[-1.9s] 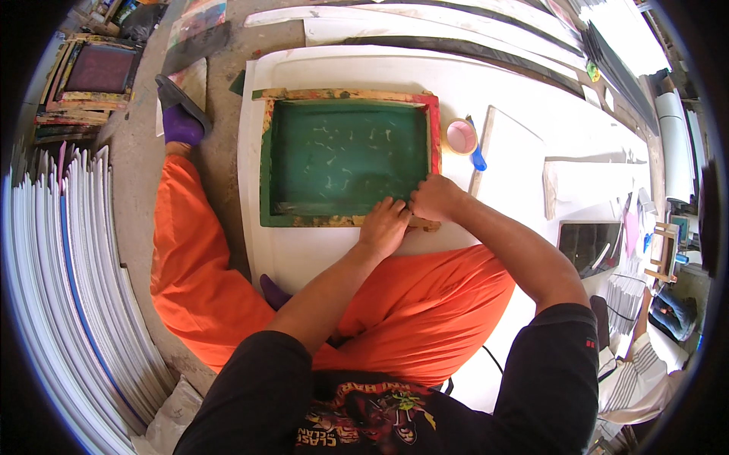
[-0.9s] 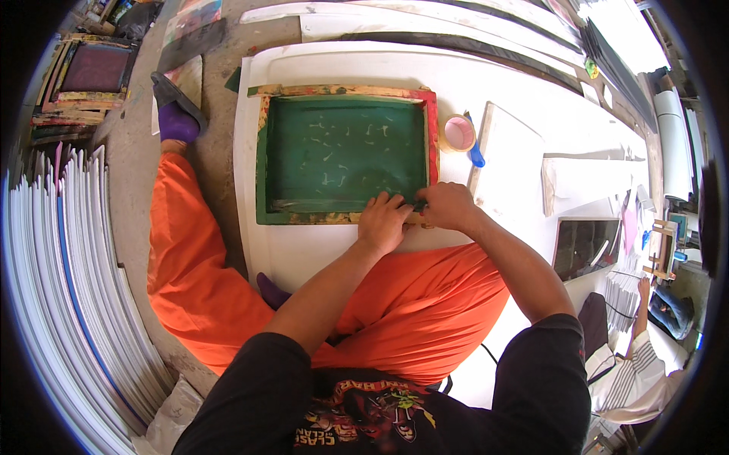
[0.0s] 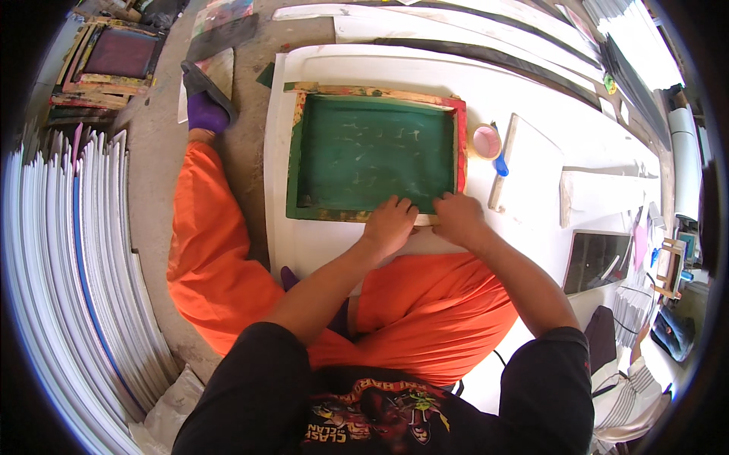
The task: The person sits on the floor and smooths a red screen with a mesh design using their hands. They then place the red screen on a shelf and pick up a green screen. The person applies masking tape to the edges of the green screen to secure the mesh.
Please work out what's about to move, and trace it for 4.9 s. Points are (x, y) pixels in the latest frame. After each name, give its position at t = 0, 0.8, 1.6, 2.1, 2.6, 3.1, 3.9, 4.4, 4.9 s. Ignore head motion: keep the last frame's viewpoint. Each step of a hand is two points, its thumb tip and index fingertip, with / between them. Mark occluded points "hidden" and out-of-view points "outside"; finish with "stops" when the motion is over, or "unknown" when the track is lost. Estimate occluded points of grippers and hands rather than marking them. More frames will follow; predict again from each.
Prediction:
left hand: (412, 230)/(410, 213) (330, 226)/(318, 211) (340, 233)/(328, 205) (331, 229)/(315, 192) (319, 229)/(317, 200) (327, 230)/(327, 206) (333, 232)/(313, 212) (301, 210)/(301, 190) (301, 214)/(295, 194)
right hand: (439, 223)/(444, 217) (427, 227)/(432, 213) (427, 216)/(427, 210) (342, 193)/(334, 189) (404, 224)/(394, 207) (421, 235)/(427, 215) (416, 231)/(419, 220) (428, 210)/(430, 205) (433, 217)/(436, 211)

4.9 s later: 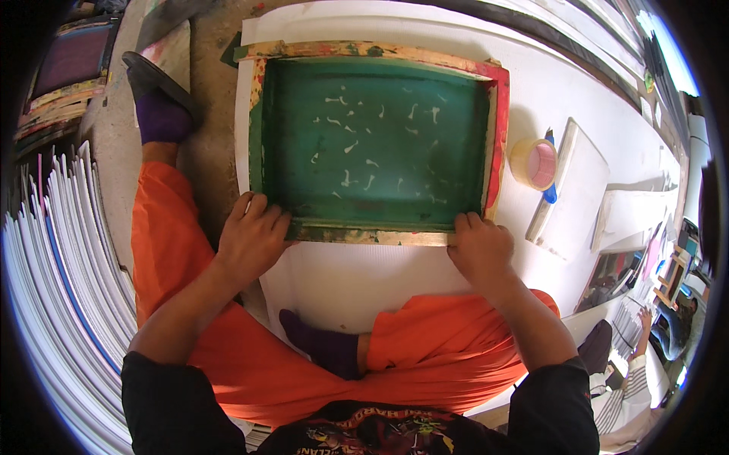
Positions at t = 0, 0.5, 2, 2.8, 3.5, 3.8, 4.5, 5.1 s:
roll of clear tape: (534, 163) (534, 163) (534, 163) (533, 157) (527, 155) (532, 163) (519, 253) (483, 303)
left hand: (293, 241)/(283, 218) (363, 255)/(367, 223) (313, 233)/(302, 208) (443, 187)/(435, 155) (485, 144)/(489, 142) (501, 146)/(496, 139) (499, 175)/(474, 172) (423, 219)/(392, 217)
right hand: (458, 242)/(462, 233) (425, 246)/(428, 225) (464, 243)/(469, 225) (513, 179)/(526, 159) (507, 178)/(513, 167) (523, 177)/(530, 169) (497, 250)/(522, 202) (460, 284)/(491, 254)

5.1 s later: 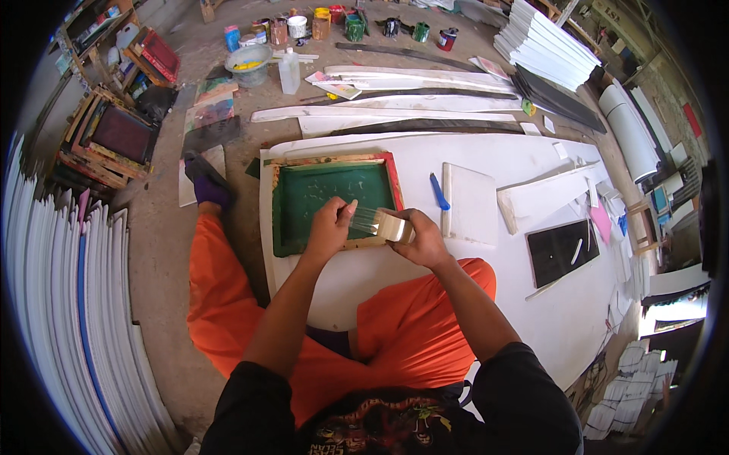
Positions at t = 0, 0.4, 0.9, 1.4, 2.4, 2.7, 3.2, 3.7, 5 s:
roll of clear tape: (394, 227) (396, 234) (399, 235) (412, 231) (424, 230) (424, 229) (422, 229) (426, 231) (432, 226)
left hand: (355, 205)/(344, 213) (334, 215)/(325, 223) (309, 218)/(304, 229) (296, 221)/(291, 232) (286, 233)/(279, 242) (284, 233)/(277, 241) (277, 235)/(271, 244) (275, 240)/(269, 247) (268, 241)/(263, 247)
right hand: (390, 243)/(391, 211) (394, 248)/(399, 222) (397, 249)/(396, 218) (413, 245)/(413, 222) (420, 247)/(421, 225) (418, 244)/(420, 222) (416, 246)/(417, 224) (423, 247)/(421, 225) (418, 218)/(427, 201)

